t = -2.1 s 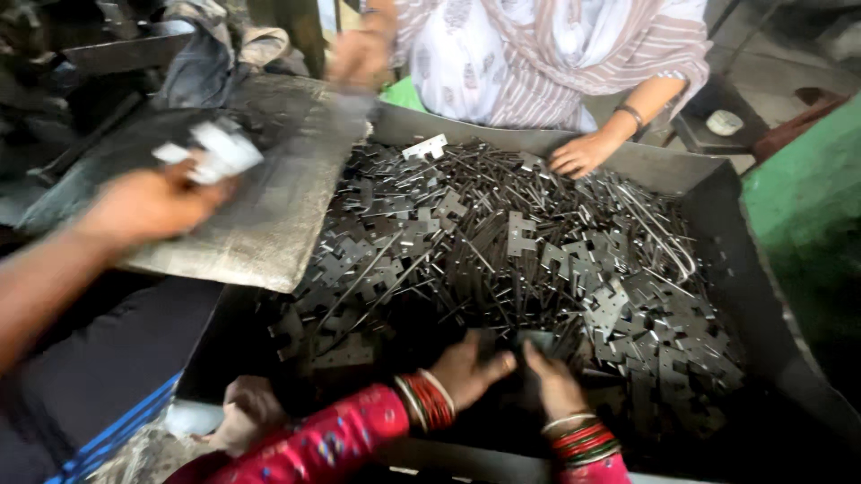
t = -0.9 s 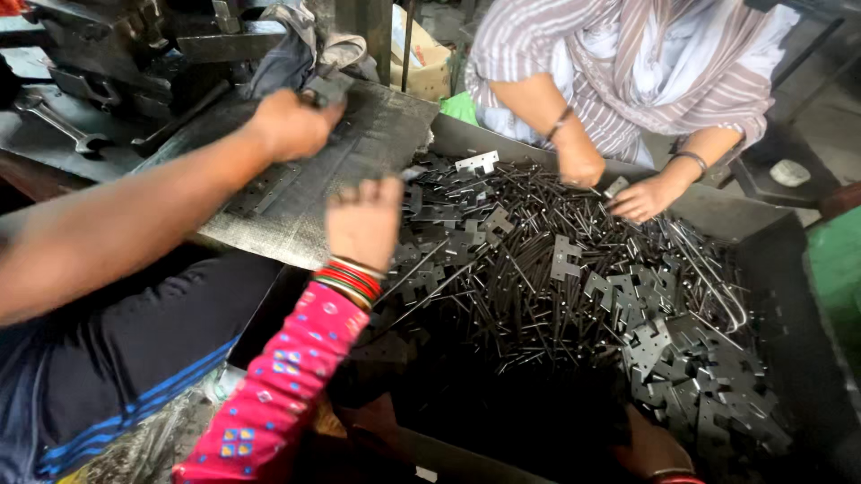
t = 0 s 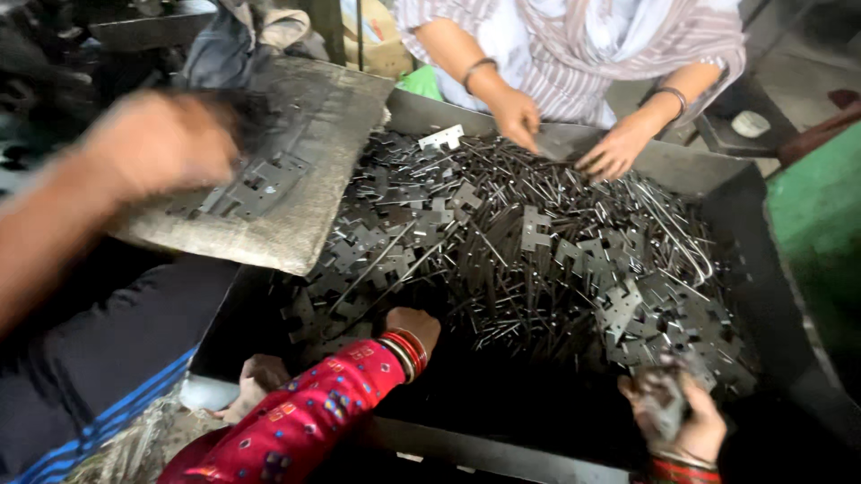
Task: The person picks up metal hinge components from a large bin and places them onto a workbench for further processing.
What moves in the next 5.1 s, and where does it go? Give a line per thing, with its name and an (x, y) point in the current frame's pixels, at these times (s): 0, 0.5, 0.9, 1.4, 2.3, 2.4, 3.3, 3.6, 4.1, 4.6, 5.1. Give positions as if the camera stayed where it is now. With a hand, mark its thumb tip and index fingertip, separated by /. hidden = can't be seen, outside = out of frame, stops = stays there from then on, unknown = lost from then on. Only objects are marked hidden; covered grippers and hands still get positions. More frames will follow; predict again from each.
steel hinge: hidden (467, 340) (475, 301) (506, 323) (264, 177) (233, 186) (233, 186) (233, 186) hidden hidden hidden
steel hinge: hidden hidden hidden hidden hidden hidden hidden (457, 307) (508, 333) (474, 254) (214, 186)
left hand: (419, 345)/(419, 341) (468, 315)/(468, 306) (473, 294)/(478, 289) (480, 342)/(488, 316) (289, 186)/(280, 149) (336, 193)/(329, 166) (421, 348)/(418, 323) (455, 292)/(453, 272) (512, 362)/(513, 334) (447, 287)/(455, 259) (311, 191)/(287, 153)
right hand: (681, 374)/(663, 349) (573, 371)/(586, 352) (620, 361)/(602, 347) (552, 373)/(568, 355) (609, 373)/(620, 362) (613, 369)/(619, 360) (561, 396)/(548, 373) (598, 362)/(600, 355) (567, 354)/(542, 351) (576, 390)/(588, 362) (579, 400)/(594, 377)

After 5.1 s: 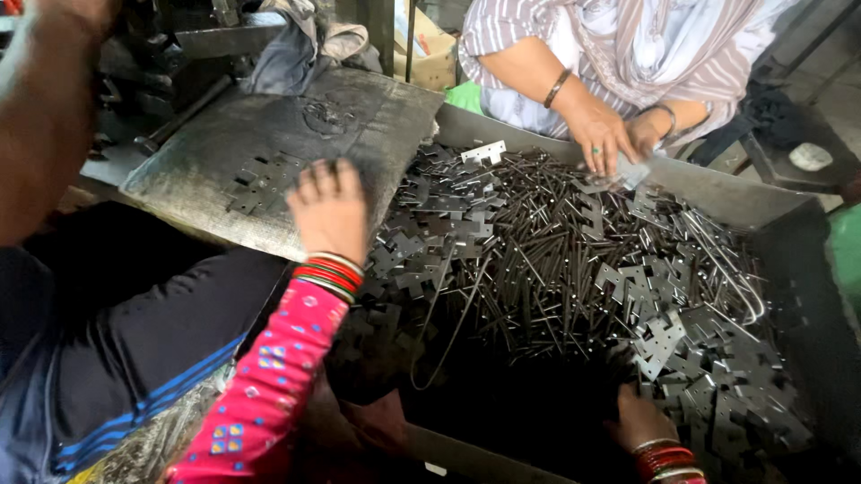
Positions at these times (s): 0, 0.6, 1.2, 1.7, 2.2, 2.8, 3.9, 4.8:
rust-spotted steel hinge: hidden hidden hidden hidden (452, 277) (497, 320) (331, 181) (318, 185)
left hand: (354, 193)/(335, 156) (415, 322)/(416, 316) (421, 299)/(421, 298) (425, 286)/(426, 290) (460, 295)/(447, 282) (495, 306)/(497, 300) (334, 191)/(332, 163) (429, 285)/(425, 283)
right hand: (608, 422)/(626, 400) (709, 389)/(705, 371) (518, 409)/(512, 382) (509, 417)/(512, 395) (577, 362)/(582, 339) (587, 352)/(568, 344) (639, 345)/(661, 327) (653, 339)/(639, 343)

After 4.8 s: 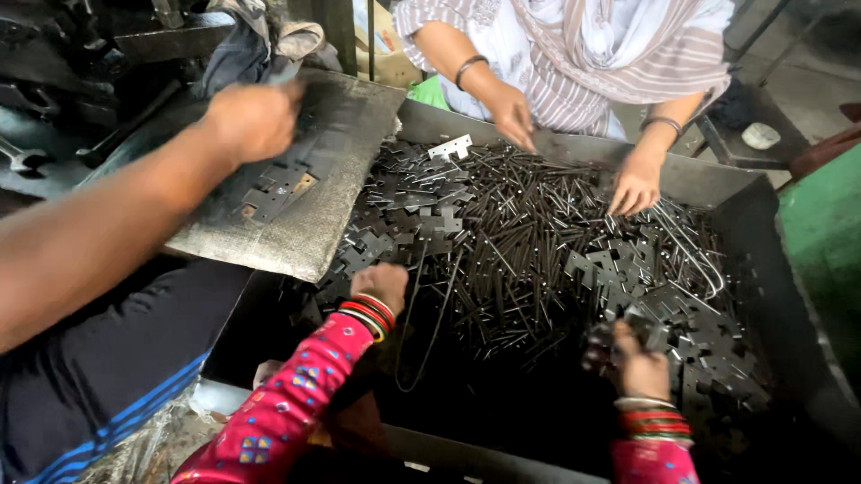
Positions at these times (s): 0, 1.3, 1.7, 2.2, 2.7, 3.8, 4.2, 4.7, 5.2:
steel hinge: hidden (452, 271) (515, 324) (263, 187) (270, 187) (270, 187) hidden hidden hidden
steel hinge: hidden hidden hidden hidden hidden (432, 257) (501, 328) (301, 168) (254, 202)
left hand: (399, 286)/(395, 284) (450, 263)/(450, 261) (504, 349)/(503, 322) (275, 195)/(272, 181) (398, 287)/(396, 287) (430, 239)/(433, 235) (495, 358)/(492, 333) (278, 190)/(280, 180) (397, 276)/(397, 270)
right hand: (618, 319)/(606, 324) (640, 312)/(608, 318) (539, 321)/(504, 330) (614, 322)/(650, 337) (638, 329)/(658, 336) (656, 317)/(641, 316) (511, 327)/(497, 324) (606, 322)/(616, 322) (593, 322)/(621, 326)

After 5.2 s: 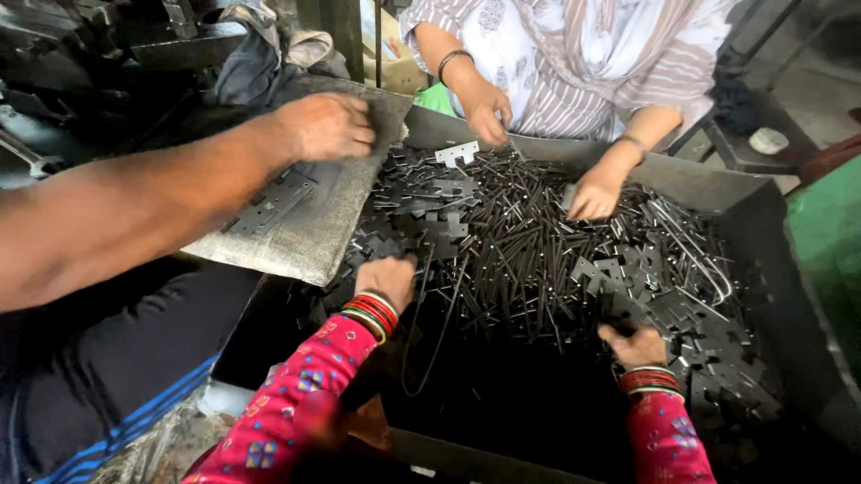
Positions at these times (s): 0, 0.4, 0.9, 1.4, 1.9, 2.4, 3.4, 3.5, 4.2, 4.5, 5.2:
steel hinge: hidden hidden (436, 279) (486, 308) (406, 200) (252, 206) (252, 206) (252, 206) hidden hidden hidden
steel hinge: hidden hidden hidden hidden hidden hidden hidden (414, 259) (528, 353) (485, 290) (257, 207)
left hand: (405, 279)/(405, 274) (398, 265)/(398, 262) (428, 246)/(424, 242) (499, 300)/(491, 293) (388, 241)/(388, 223) (357, 225)/(348, 199) (419, 283)/(413, 275) (420, 277)/(411, 264) (533, 364)/(505, 344) (469, 308)/(469, 298) (399, 257)/(402, 238)
right hand: (601, 329)/(630, 333) (736, 322)/(663, 302) (566, 325)/(583, 317) (567, 325)/(546, 324) (587, 346)/(609, 346) (591, 362)/(615, 346) (593, 362)/(605, 374) (574, 389)/(582, 377) (562, 333)/(542, 347) (567, 330)/(568, 326) (615, 315)/(633, 314)

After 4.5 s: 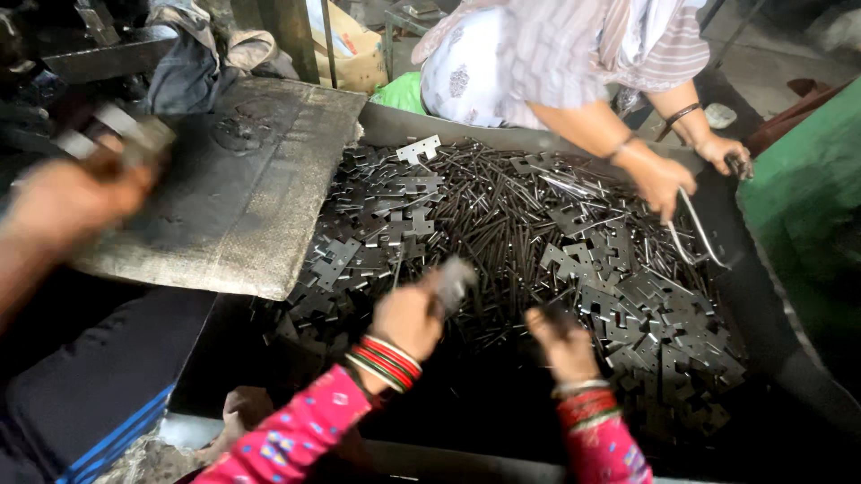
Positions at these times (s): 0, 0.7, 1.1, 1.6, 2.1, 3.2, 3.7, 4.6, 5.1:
steel hinge: (452, 285) (203, 215) hidden hidden hidden hidden hidden hidden hidden
steel hinge: hidden hidden (335, 244) (381, 245) (469, 295) (215, 200) hidden hidden hidden
steel hinge: hidden hidden hidden hidden hidden hidden (360, 251) (385, 250) (444, 289)
notched steel hinge leaf: hidden hidden hidden hidden hidden (641, 309) (679, 288) (616, 310) (570, 334)
left hand: (435, 305)/(435, 294) (362, 257)/(364, 238) (336, 268)/(336, 255) (362, 251)/(368, 240) (482, 315)/(477, 298) (366, 267)/(368, 248) (364, 274)/(363, 275) (374, 258)/(367, 237) (432, 303)/(434, 282)
right hand: (536, 318)/(538, 314) (583, 299)/(600, 297) (654, 314)/(647, 312) (527, 308)/(538, 304) (537, 312)/(523, 310) (626, 307)/(642, 310) (679, 320)/(686, 299) (589, 303)/(595, 302) (562, 319)/(556, 312)

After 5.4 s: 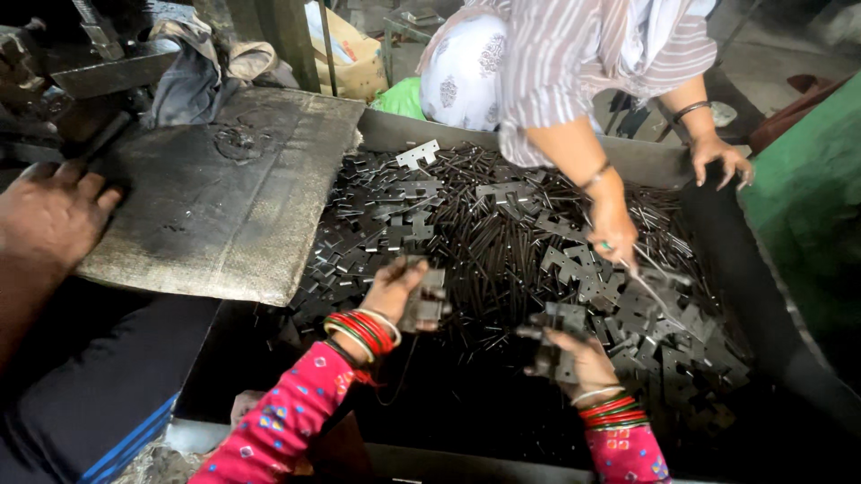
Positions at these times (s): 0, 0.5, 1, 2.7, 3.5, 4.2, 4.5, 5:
steel hinge: (424, 296) (453, 293) (223, 213) hidden hidden hidden hidden hidden
U-shaped wire loop: (405, 330) (405, 330) (405, 330) (362, 287) (410, 322) (336, 299) (363, 341) (495, 355)
left hand: (425, 275)/(430, 271) (435, 320)/(441, 284) (241, 208)/(218, 176) (44, 139)/(58, 145) (32, 179)/(44, 164) (91, 209)/(96, 205) (50, 171)/(73, 172) (46, 163)/(69, 166)
right hand: (554, 332)/(537, 321) (532, 326)/(502, 326) (454, 388)/(462, 366) (381, 331)/(399, 290) (462, 346)/(441, 298) (371, 319)/(360, 287) (435, 352)/(403, 319) (526, 373)/(494, 327)

